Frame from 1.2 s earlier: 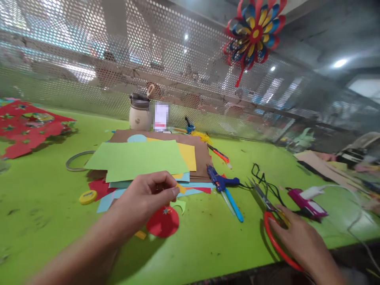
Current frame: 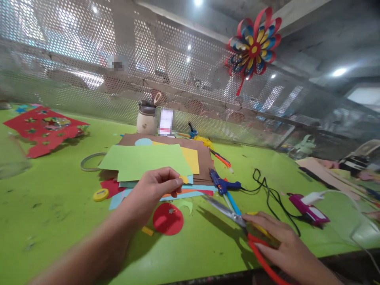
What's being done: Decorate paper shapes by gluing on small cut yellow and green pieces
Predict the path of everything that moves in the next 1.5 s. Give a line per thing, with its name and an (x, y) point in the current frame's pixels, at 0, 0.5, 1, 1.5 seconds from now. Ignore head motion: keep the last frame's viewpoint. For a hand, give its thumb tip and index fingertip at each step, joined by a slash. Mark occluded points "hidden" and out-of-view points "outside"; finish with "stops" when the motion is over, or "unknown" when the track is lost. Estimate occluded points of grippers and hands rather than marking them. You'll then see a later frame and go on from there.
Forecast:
scissors with red and yellow handles: (245, 225) (215, 154) stops
small yellow paper piece: (184, 180) (184, 185) (189, 184) (193, 191)
left hand: (186, 180)/(181, 188) (188, 183)/(183, 192) (193, 185)/(188, 193) (200, 191)/(192, 202)
right hand: (255, 234)/(241, 215) (215, 155)/(215, 152) (204, 173)/(201, 179) (191, 193)/(198, 210)

